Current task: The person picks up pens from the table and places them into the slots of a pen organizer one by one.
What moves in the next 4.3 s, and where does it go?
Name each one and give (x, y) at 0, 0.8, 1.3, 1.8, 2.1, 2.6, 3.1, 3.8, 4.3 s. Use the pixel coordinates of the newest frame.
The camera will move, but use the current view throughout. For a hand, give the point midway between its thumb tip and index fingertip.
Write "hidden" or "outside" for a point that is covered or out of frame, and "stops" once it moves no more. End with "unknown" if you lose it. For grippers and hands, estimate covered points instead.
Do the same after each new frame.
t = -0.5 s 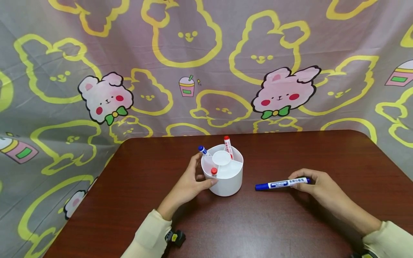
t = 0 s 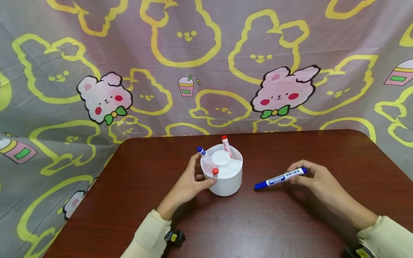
blue-capped whiteboard marker: (281, 178) (278, 158) (262, 150) (251, 151) (246, 153) (241, 156) (238, 158) stops
right hand: (289, 175) (287, 149) (272, 141) (256, 141) (251, 143) (244, 145) (242, 148) (239, 153) (239, 153)

